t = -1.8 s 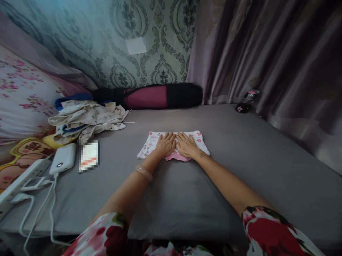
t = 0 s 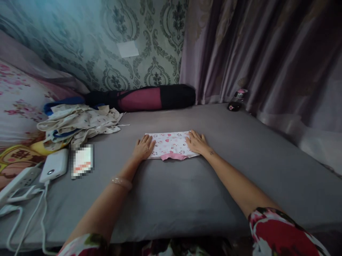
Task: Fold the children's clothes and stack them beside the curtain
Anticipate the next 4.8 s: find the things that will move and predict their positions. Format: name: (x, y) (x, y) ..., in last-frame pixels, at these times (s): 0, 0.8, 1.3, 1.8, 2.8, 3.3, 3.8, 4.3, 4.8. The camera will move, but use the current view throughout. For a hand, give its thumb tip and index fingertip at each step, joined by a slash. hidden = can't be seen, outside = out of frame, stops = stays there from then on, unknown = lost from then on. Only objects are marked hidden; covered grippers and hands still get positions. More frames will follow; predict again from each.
left hand: (154, 142)/(152, 137) (168, 145)/(163, 139) (170, 149)/(168, 141) (163, 145)/(164, 142) (139, 146)/(141, 142) (139, 147)/(141, 142) (138, 146)/(141, 141) (138, 147)/(141, 140) (151, 150)/(152, 142)
right hand: (187, 138)/(189, 133) (180, 141)/(183, 135) (173, 145)/(173, 138) (166, 141)/(168, 135) (154, 142)/(157, 136) (145, 142)/(148, 136) (143, 141)/(146, 135) (141, 142)/(142, 136) (156, 142)/(156, 136)

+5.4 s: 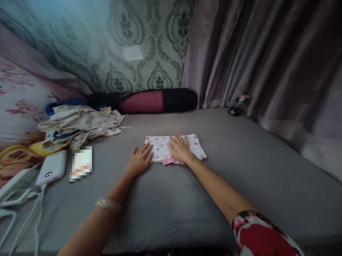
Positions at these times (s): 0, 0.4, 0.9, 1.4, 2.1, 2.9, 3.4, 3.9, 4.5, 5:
white floral baby top with pink collar: (173, 149) (173, 149) (173, 149) (173, 149) (173, 149) (174, 149) (171, 150) (175, 149) (211, 140) (254, 137)
left hand: (152, 154)/(153, 145) (152, 154)/(153, 146) (152, 154)/(153, 146) (152, 154)/(153, 146) (152, 154)/(153, 146) (151, 148)/(146, 153) (149, 146)/(146, 149) (152, 145)/(148, 148) (189, 132)/(186, 134) (232, 134)/(230, 135)
right hand: (168, 144)/(170, 137) (170, 145)/(171, 138) (181, 143)/(181, 138) (182, 144)/(183, 138) (188, 142)/(191, 137) (197, 144)/(198, 146) unknown

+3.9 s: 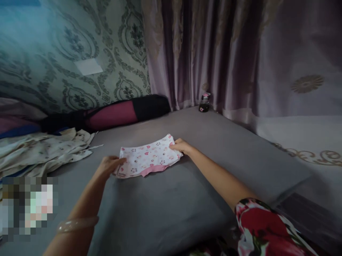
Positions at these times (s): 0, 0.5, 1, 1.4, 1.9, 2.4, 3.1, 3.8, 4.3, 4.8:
white floral baby top with pink collar: (149, 158) (179, 141) (216, 129) (220, 129) (219, 131) (222, 130) (218, 132) stops
left hand: (127, 159)/(123, 163) (161, 137)/(158, 140) (200, 129)/(199, 131) (206, 131)/(205, 132) (207, 136)/(206, 139) (210, 139)/(208, 142) (168, 146)/(166, 145) (127, 159)/(121, 156) stops
right hand: (170, 149)/(172, 149) (198, 134)/(202, 135) (233, 120)/(235, 118) (237, 119)/(239, 118) (238, 122)/(238, 121) unknown

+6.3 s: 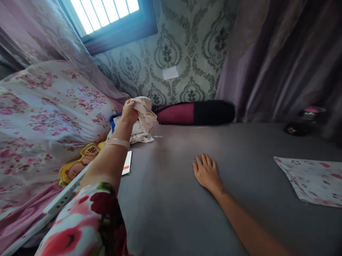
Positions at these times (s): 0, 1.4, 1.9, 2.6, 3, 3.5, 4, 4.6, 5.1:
cream patterned buttoned baby shirt: hidden (191, 145) (218, 156) (217, 157) (220, 157) (211, 156) (205, 142) (204, 140) (205, 169)
right hand: (195, 164)/(197, 157) (216, 141)/(213, 139) (246, 141)/(237, 143) (236, 137)/(235, 139) (241, 136)/(240, 139) (237, 144)/(237, 146) (253, 130)/(245, 129) (246, 129)/(241, 130) (276, 147)/(266, 143)

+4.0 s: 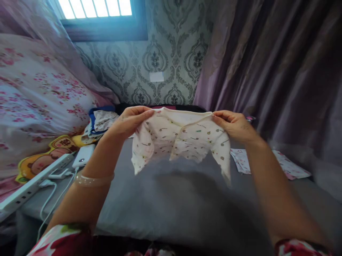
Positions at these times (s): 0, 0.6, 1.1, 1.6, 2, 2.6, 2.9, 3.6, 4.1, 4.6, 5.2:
cream patterned buttoned baby shirt: (183, 137) (182, 136) (180, 155) (179, 177) (177, 178) (177, 164) (177, 164) (177, 161) stops
left hand: (156, 115)/(156, 118) (157, 117)/(159, 120) (145, 122)/(149, 122) (162, 149)/(162, 150) (168, 149)/(165, 150) (168, 140)/(168, 140) (169, 140)/(168, 141) (149, 147)/(145, 149) (137, 156)/(133, 158) (132, 147)/(131, 146) (143, 155)/(140, 156)
right hand: (210, 119)/(207, 120) (207, 120)/(206, 122) (217, 125)/(215, 126) (196, 152)/(195, 155) (191, 151)/(191, 154) (189, 142)/(189, 143) (189, 143)/(189, 144) (206, 152)/(207, 157) (216, 169)/(218, 171) (227, 159)/(227, 159) (220, 159)/(217, 159)

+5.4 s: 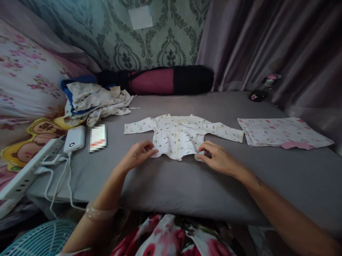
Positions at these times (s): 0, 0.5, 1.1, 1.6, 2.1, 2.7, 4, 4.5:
left hand: (157, 150)/(153, 150) (155, 156)/(159, 154) (144, 153)/(156, 150) (154, 147)/(161, 146) (197, 153)/(199, 144) (186, 144)/(184, 137) (167, 139)/(162, 132) (168, 137)/(166, 130)
right hand: (199, 154)/(200, 154) (201, 158)/(196, 156) (212, 153)/(200, 153) (208, 143)/(201, 142) (207, 131)/(203, 132) (187, 134)/(186, 129) (164, 122)/(166, 116) (179, 132)/(178, 124)

